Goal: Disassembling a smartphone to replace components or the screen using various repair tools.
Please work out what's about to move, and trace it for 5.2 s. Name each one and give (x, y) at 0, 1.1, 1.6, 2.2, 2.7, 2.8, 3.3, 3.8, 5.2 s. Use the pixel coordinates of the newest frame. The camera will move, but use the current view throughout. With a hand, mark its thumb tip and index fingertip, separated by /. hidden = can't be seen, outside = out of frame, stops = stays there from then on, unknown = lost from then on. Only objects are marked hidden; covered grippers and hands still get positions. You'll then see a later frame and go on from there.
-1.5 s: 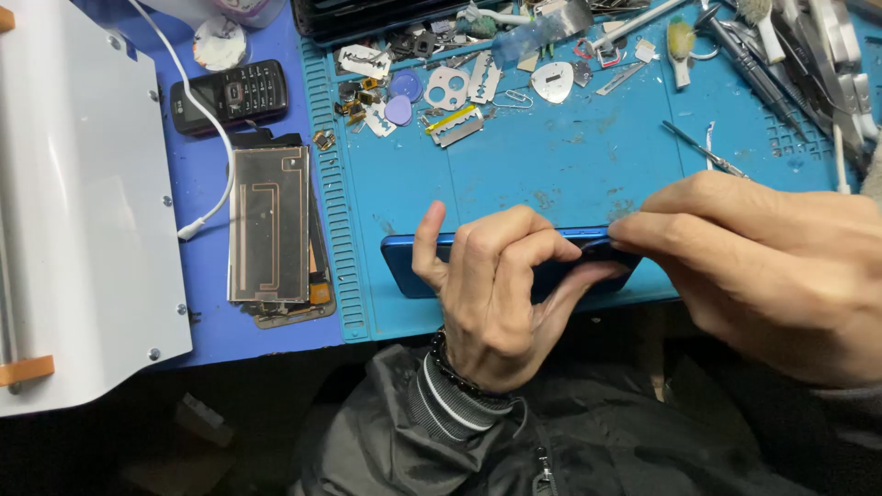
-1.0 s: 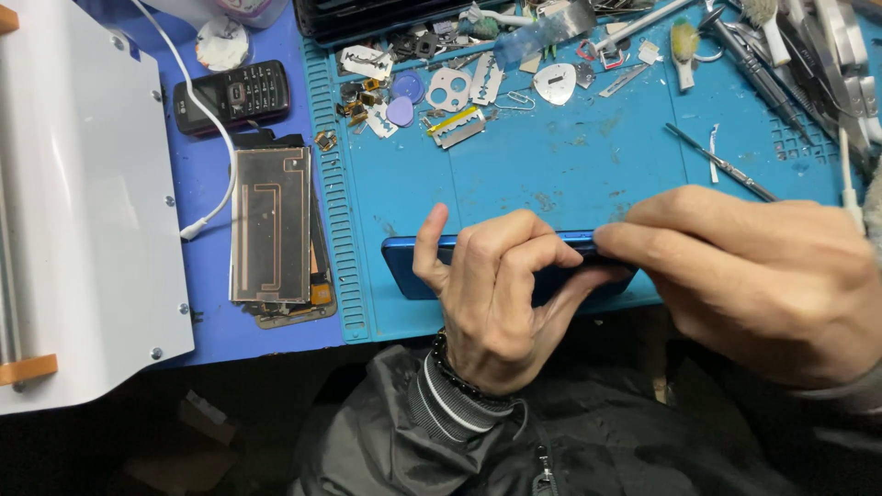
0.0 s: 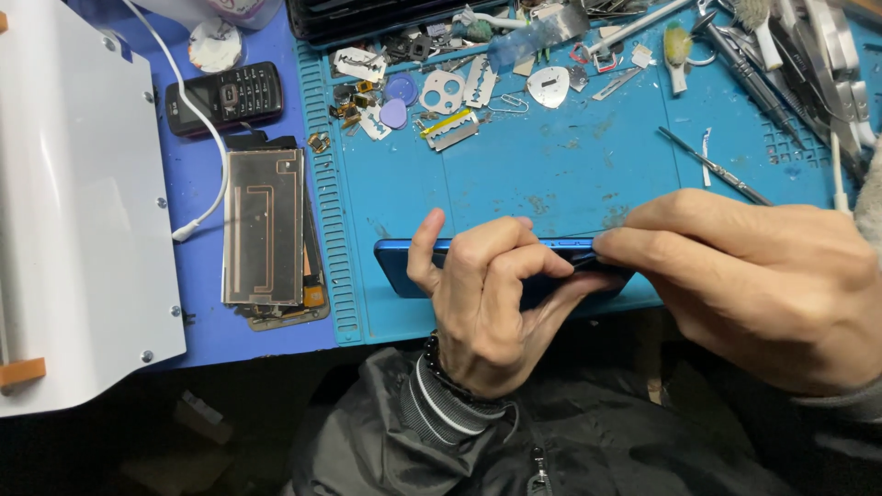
blue smartphone body: (521, 254) (519, 256) (516, 255) (517, 256) (524, 263) (522, 258) (495, 249) (498, 250) (510, 260)
phone back cover: (524, 280) (525, 285) (522, 283) (523, 285) (530, 292) (530, 288) (499, 275) (495, 270) (506, 280)
left hand: (603, 268)/(560, 259) (597, 270)/(556, 260) (597, 268)/(552, 258) (594, 270)/(553, 260) (600, 279)/(561, 267) (608, 279)/(556, 264) (623, 280)/(591, 221) (604, 269)/(565, 247) (602, 271)/(571, 259)
right hand: (649, 253)/(608, 241) (641, 250)/(603, 241) (652, 250)/(610, 240) (640, 247)/(611, 238) (652, 269)/(620, 245) (665, 270)/(629, 246) (654, 268)/(621, 231) (662, 227)/(649, 208) (656, 251)/(617, 240)

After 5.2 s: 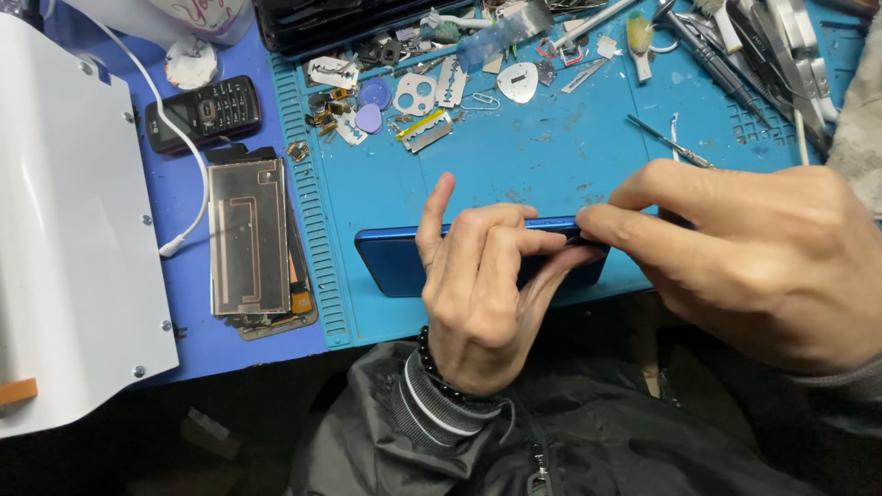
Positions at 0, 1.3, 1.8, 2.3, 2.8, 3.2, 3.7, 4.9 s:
blue smartphone body: (493, 244) (491, 246) (488, 247) (486, 240) (476, 244) stops
phone back cover: (489, 263) (488, 267) (488, 253) (485, 252) (470, 329) (449, 348) (478, 306) (333, 275)
translucent blue plastic pry strip: hidden (625, 218) (656, 198) (638, 215) (645, 219) (665, 177) (669, 167) (669, 167)
left hand: (586, 249)/(553, 238) (586, 252)/(549, 245) (586, 222)/(540, 200) (566, 306)/(539, 192) (525, 316)/(529, 305) (509, 355)/(520, 358) (519, 309)/(530, 302) (306, 311)/(253, 272)
right hand: (638, 224)/(598, 215) (659, 228)/(646, 208) (632, 214)/(648, 173) (610, 234)/(607, 197) (618, 226)/(615, 209) (645, 208)/(643, 132) (594, 324)/(578, 308) (503, 285)/(460, 197)

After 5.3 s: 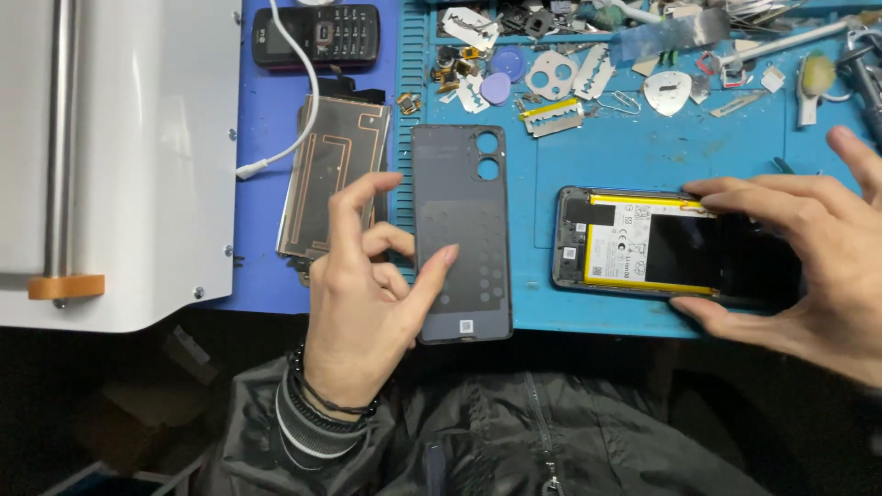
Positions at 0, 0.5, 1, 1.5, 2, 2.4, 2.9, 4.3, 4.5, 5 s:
blue smartphone body: (675, 248) (671, 249) (693, 255) (704, 156) (711, 291) (713, 270) (723, 260) (663, 299) (663, 299) (659, 285)
phone back cover: (462, 233) (466, 232) (481, 224) stops
metal pry spatula: (784, 167) (784, 167) (784, 167) (784, 167) (784, 167) (804, 193) (827, 223) (858, 217) (877, 236) outside
left hand: (446, 259)/(385, 177) (454, 237)/(405, 188) (649, 308)/(623, 192) (651, 222)/(617, 192) (550, 316)/(556, 279) (651, 320)/(641, 209) (678, 339)/(721, 214) (740, 448)/(743, 444) (783, 438)/(809, 436) (740, 317)/(757, 299)
right hand: (699, 295)/(718, 194) (687, 293)/(704, 196) (709, 297)/(754, 201) (803, 241)/(778, 165) (755, 258)/(707, 233) (790, 223)/(787, 190) (866, 227)/(866, 214) (873, 250)/outside (880, 252)/outside (860, 301)/outside

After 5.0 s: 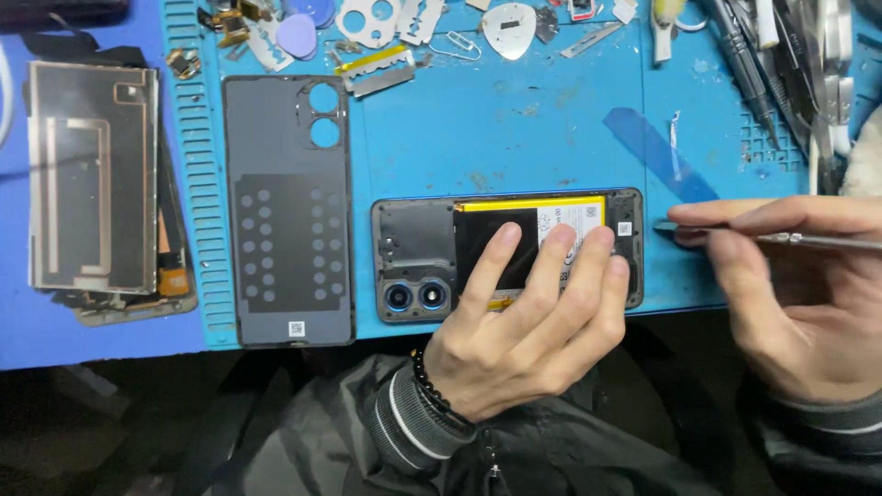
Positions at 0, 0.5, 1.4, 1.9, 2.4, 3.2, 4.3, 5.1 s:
metal pry spatula: (799, 240) (759, 262) (754, 247) (752, 239) (744, 239) (748, 241) (748, 228) (735, 228)
left hand: (603, 277)/(615, 258) (594, 250)/(596, 254) stops
right hand: (721, 240)/(751, 219) (660, 238)/(695, 239) (671, 236)/(701, 225) (669, 232)/(687, 226) (660, 228)/(698, 220) (665, 230)/(670, 235) (667, 214)/(688, 223) (651, 222)/(689, 211)

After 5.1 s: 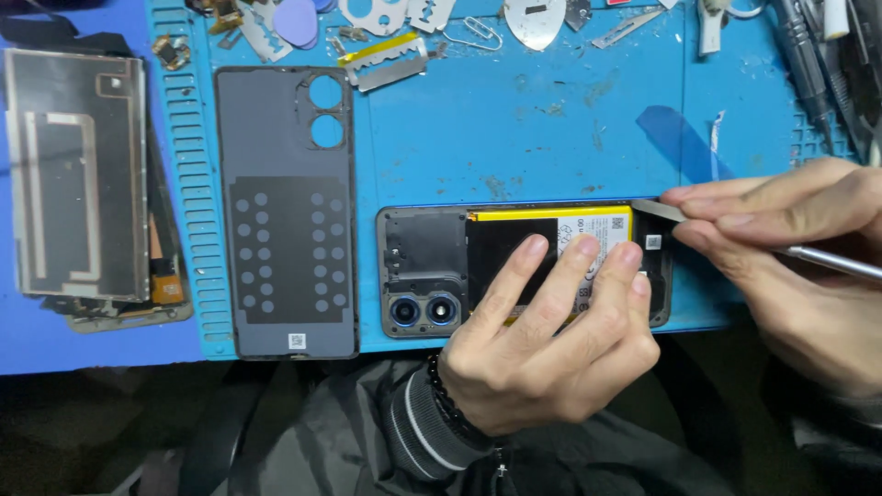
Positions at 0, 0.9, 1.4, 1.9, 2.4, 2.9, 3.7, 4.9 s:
metal pry spatula: (797, 252) (801, 254) (803, 268) (802, 264) (796, 267) (803, 276) (801, 260) (805, 250)
right hand: (692, 235)/(740, 227) (697, 226)/(734, 242) (697, 248)/(728, 247) (689, 230)/(705, 251) (686, 235)/(746, 230) (691, 240)/(709, 253) (692, 240)/(746, 221) (704, 220)/(729, 255)

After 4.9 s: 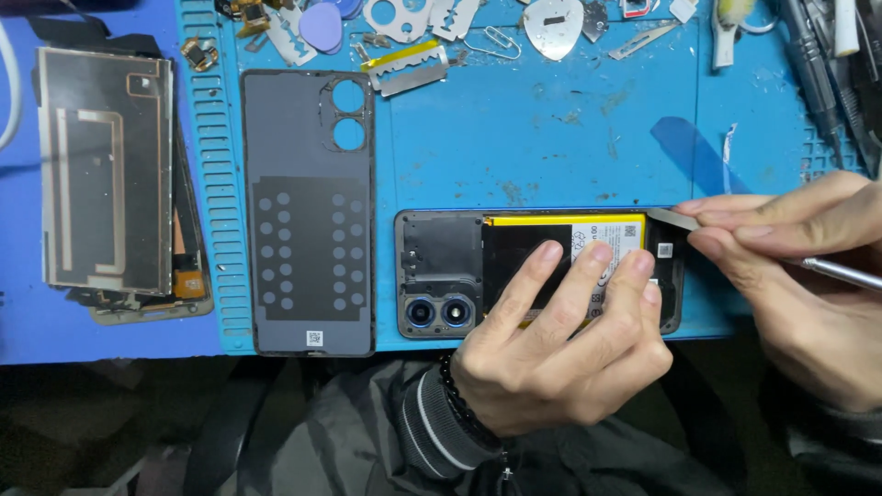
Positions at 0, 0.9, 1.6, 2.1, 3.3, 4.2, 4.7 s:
metal pry spatula: (809, 263) (809, 259) (803, 263) (828, 260) (795, 265) (788, 265) (794, 260)
right hand: (710, 232)/(734, 266) (711, 234)/(757, 238) (695, 240)/(754, 232) (728, 228)/(765, 237) (694, 246)/(746, 234) (679, 246)/(740, 235) (689, 231)/(750, 233)

